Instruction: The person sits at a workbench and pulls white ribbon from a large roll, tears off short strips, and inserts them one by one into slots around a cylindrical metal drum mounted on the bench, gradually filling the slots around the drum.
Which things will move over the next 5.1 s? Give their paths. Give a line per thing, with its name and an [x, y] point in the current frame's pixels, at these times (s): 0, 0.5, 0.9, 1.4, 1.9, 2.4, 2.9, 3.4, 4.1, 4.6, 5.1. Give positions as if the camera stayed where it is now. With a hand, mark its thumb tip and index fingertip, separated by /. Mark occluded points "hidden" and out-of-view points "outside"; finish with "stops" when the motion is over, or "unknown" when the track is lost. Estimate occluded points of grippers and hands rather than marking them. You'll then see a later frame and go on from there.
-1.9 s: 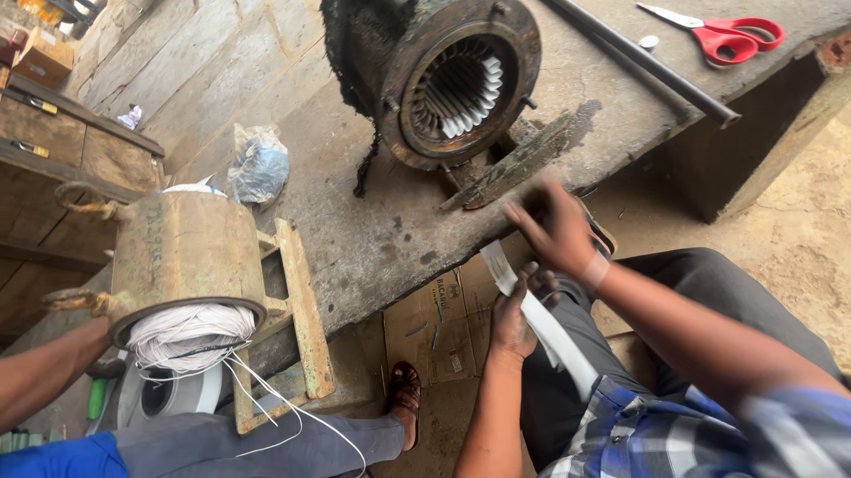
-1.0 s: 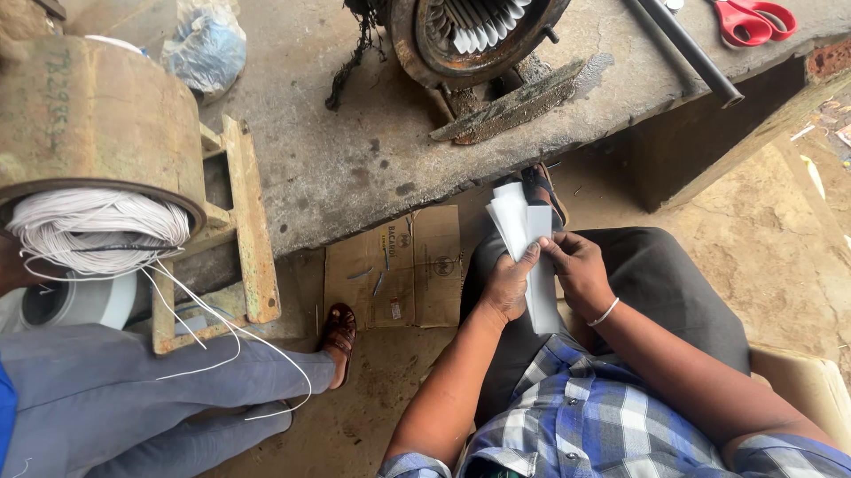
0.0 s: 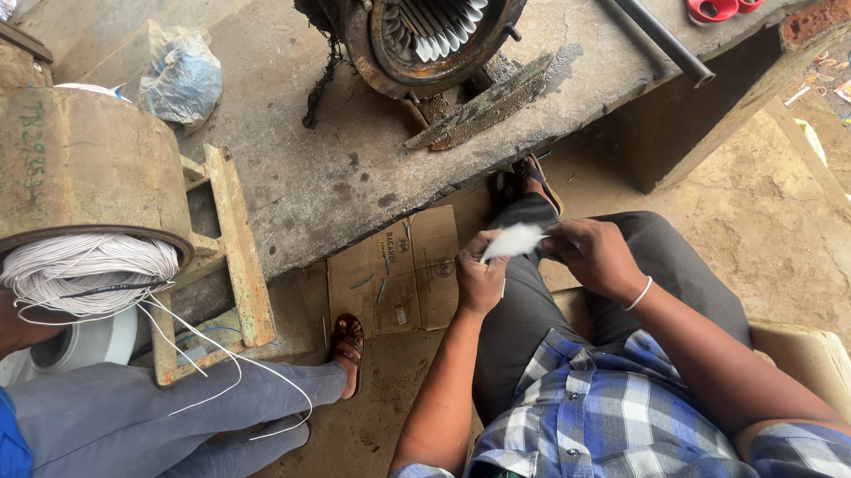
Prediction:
bunch of white strips: [500, 248] [487, 242] [467, 240] [538, 286] [540, 294] [504, 248] [508, 257] [514, 263] [494, 253] [504, 265] [497, 253]
single white strip: [531, 238] [526, 247] [554, 232] [576, 252] [570, 241] [574, 260] [589, 254] [559, 279] [537, 265] [546, 267] [547, 274]
left hand: [508, 244]/[509, 234] [517, 244]/[517, 238] [498, 242]/[498, 238] [524, 265]/[535, 256] [527, 269]/[530, 259] [538, 262]/[530, 243] [530, 258]/[532, 252] [538, 265]/[539, 261] [517, 252]/[520, 244] [521, 256]/[523, 244] [510, 253]/[512, 253]
right hand: [546, 246]/[549, 236] [536, 255]/[558, 258] [566, 247]/[582, 241] [587, 266]/[583, 254] [615, 232]/[607, 226] [616, 262]/[610, 257] [645, 248]/[629, 224] [551, 293]/[547, 272] [552, 295]/[533, 274] [538, 288]/[537, 266] [547, 290]/[529, 266]

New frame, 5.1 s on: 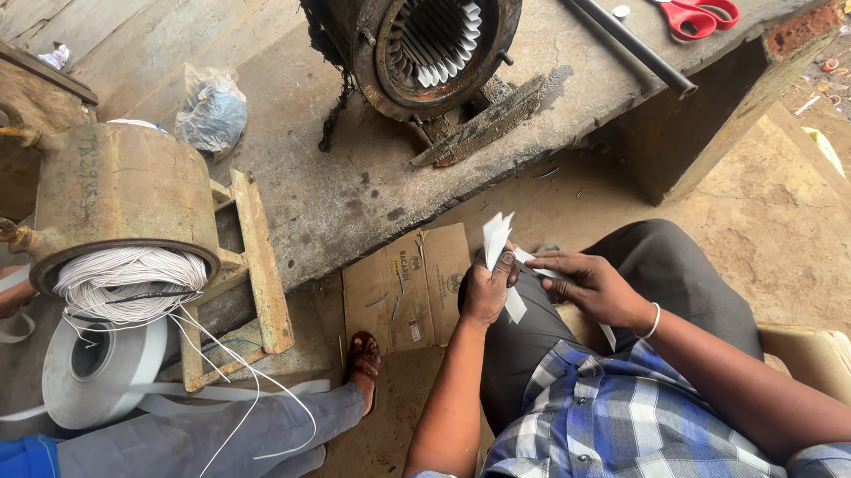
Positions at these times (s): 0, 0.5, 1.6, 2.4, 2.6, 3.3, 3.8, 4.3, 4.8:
bunch of white strips: [499, 254] [496, 246] [454, 227] [468, 212] [473, 213] [478, 207] [481, 207] stops
single white strip: [545, 271] [526, 256] [441, 129] [426, 67] [420, 61] [416, 61] [414, 53] [412, 48] [415, 56]
left hand: [510, 254]/[513, 253] [504, 243]/[504, 243] [460, 217]/[469, 214] [476, 201]/[482, 201] [479, 200]/[484, 199] [484, 197]/[490, 197] [488, 197]/[492, 198] [490, 196]/[493, 194] [494, 199]/[500, 202]
right hand: [544, 285]/[528, 263] [540, 281]/[516, 258] [418, 82]/[406, 50] [430, 58]/[439, 31] [434, 54]/[445, 59] [435, 50]/[444, 57] [427, 41]/[437, 45] [422, 29]/[437, 39] [435, 44]/[457, 19]

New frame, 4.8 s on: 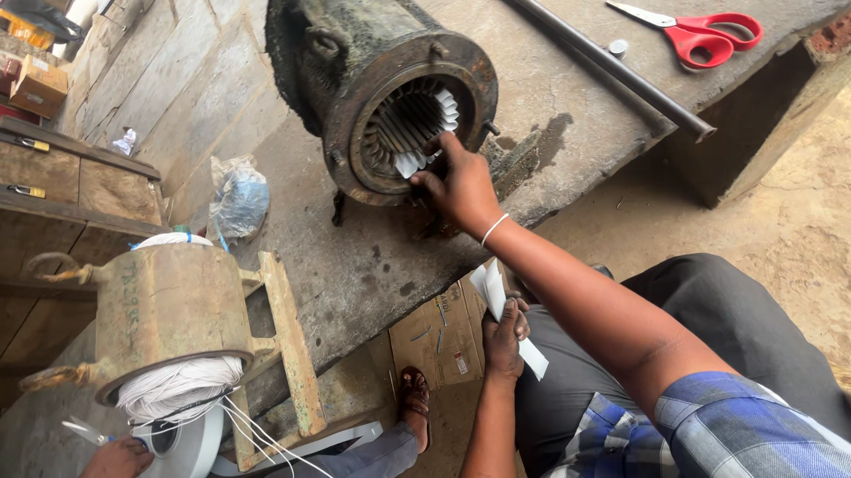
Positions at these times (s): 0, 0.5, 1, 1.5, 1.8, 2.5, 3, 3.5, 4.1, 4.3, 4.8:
bunch of white strips: [503, 309] [500, 322] [506, 344] [519, 355] [526, 361] [495, 376] [522, 381] [496, 359] [464, 351] [474, 344] [471, 345]
single white strip: [406, 165] [409, 182] stops
single white strip: hidden hidden hidden [528, 354] [533, 361] [561, 379] [562, 386] [546, 370] [490, 297] [424, 190] [424, 177]
left hand: [510, 302]/[518, 300] [504, 311]/[510, 299] [498, 325]/[519, 317] [528, 348]/[537, 344] [527, 353]/[543, 346] [503, 363]/[505, 343] [530, 380]/[523, 368] [509, 353]/[508, 345] [480, 345]/[477, 328] stops
right hand: [415, 177]/[434, 149] [401, 187]/[427, 154] [400, 201]/[428, 167] [523, 349]/[530, 343] [534, 344]/[533, 346] [551, 347]/[571, 344] [551, 397]/[545, 379] [539, 395]/[522, 369] [527, 326]/[510, 312] [484, 212]/[442, 203] [442, 198]/[408, 180]

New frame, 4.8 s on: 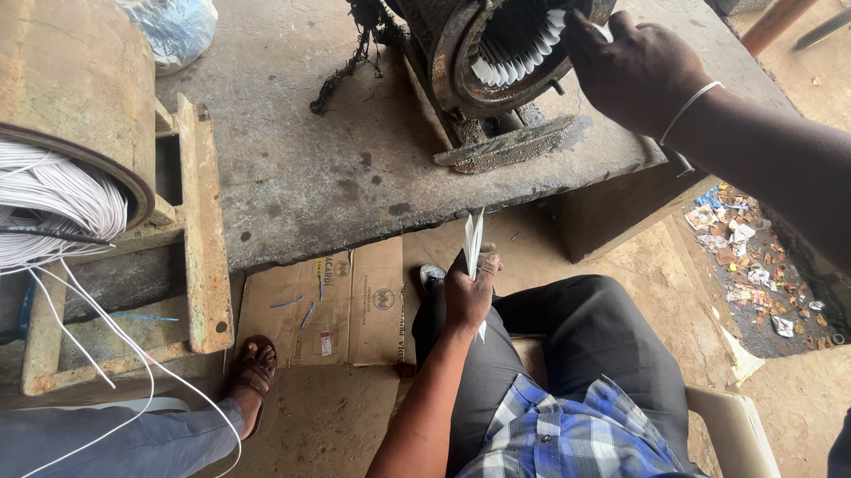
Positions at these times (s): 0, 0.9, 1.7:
single white strip: [597, 31] [567, 32] hidden
right hand: [596, 63]/[573, 28] [565, 71]/[585, 56] unknown

